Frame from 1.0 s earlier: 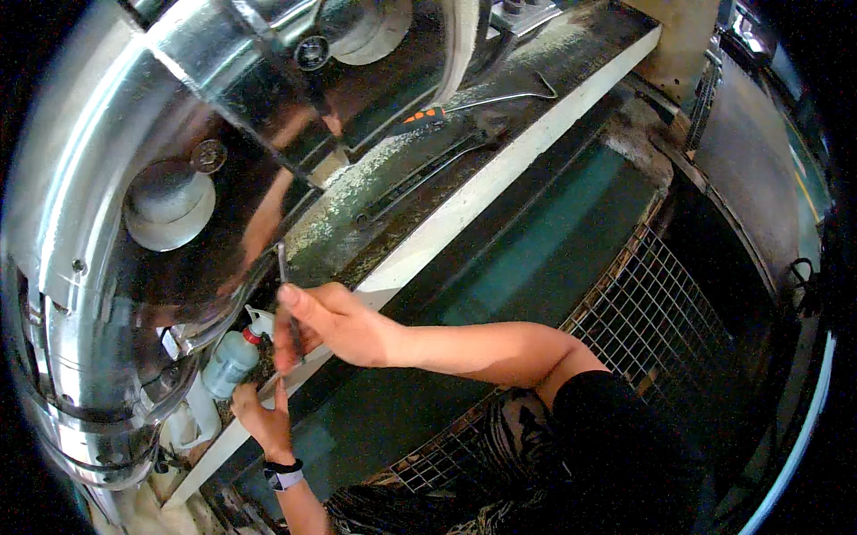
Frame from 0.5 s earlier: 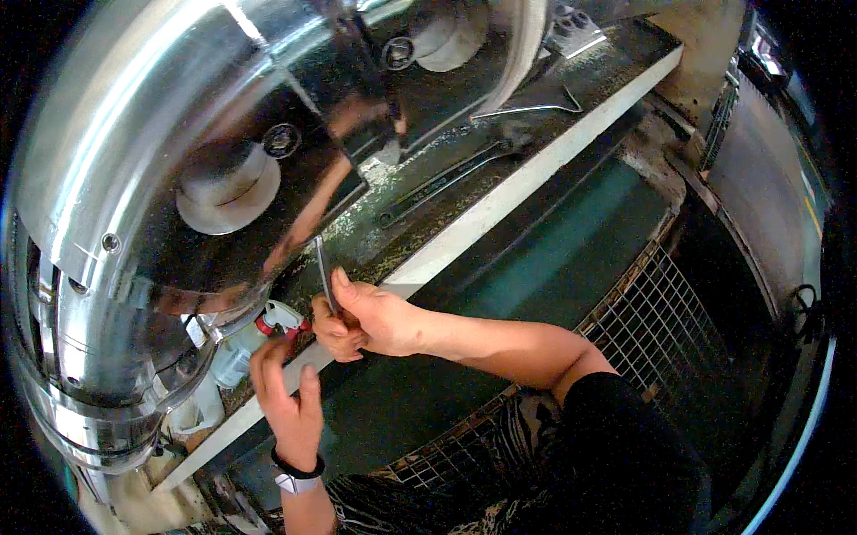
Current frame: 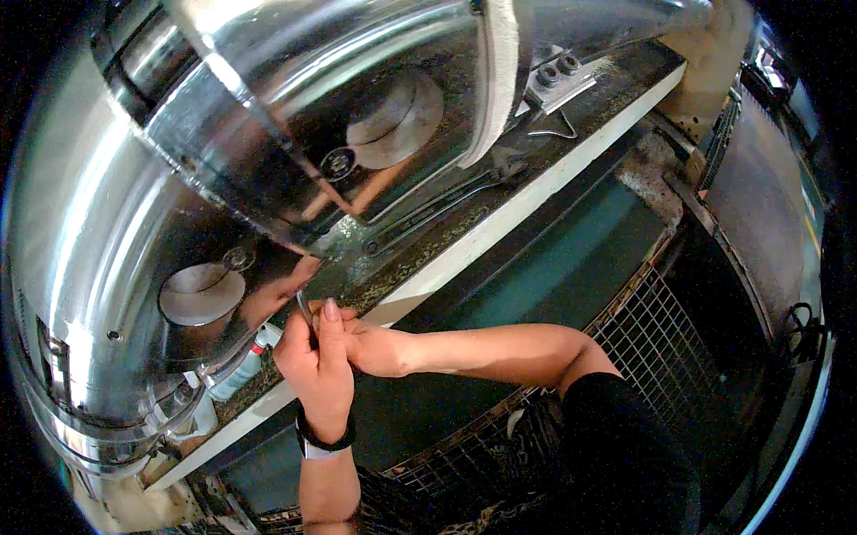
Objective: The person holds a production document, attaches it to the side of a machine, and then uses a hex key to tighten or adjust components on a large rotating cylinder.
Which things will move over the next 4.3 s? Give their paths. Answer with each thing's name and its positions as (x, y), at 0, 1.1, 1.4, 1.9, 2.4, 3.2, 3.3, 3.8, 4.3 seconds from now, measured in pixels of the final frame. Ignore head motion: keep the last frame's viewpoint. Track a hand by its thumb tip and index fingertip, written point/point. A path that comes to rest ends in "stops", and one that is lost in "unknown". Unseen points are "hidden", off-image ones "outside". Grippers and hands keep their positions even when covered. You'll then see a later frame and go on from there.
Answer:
silver L-shaped hex key: (307, 314) (491, 249) (482, 243) (488, 258) (494, 272) (364, 251) (360, 250) (344, 249) (351, 291)
left hand: (329, 303)/(334, 312) (431, 299)/(428, 276) (424, 295)/(429, 283) (489, 301)/(500, 265) (490, 273)/(490, 248) (341, 341)/(326, 317) (337, 345)/(323, 319) (325, 356)/(294, 331) (378, 292)/(363, 298)
right hand: (313, 334)/(292, 338) (460, 248)/(454, 239) (434, 228)/(448, 218) (430, 229)/(442, 204) (417, 249)/(420, 219) (361, 264)/(361, 266) (355, 262)/(353, 261) (346, 259)/(338, 290) (353, 284)/(324, 302)

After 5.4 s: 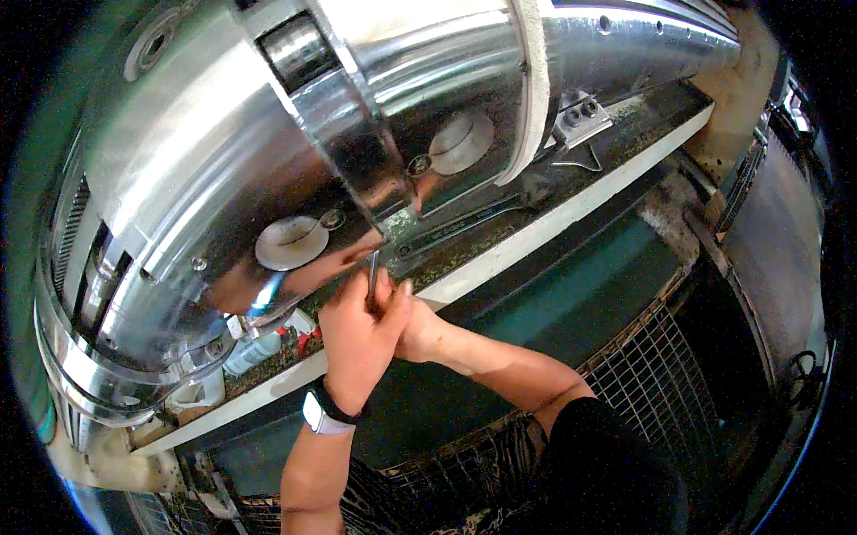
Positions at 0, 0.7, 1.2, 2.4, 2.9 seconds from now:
silver L-shaped hex key: (372, 281) (389, 290) (428, 251) (463, 222) hidden
left hand: (406, 290)/(382, 284) (409, 298)/(401, 313) (464, 243)/(462, 229) (419, 284)/(416, 270) (551, 298)/(588, 265)
right hand: (379, 273)/(343, 286) (387, 300)/(371, 310) (448, 250)/(450, 249) (428, 212)/(436, 199) (525, 233)/(539, 216)

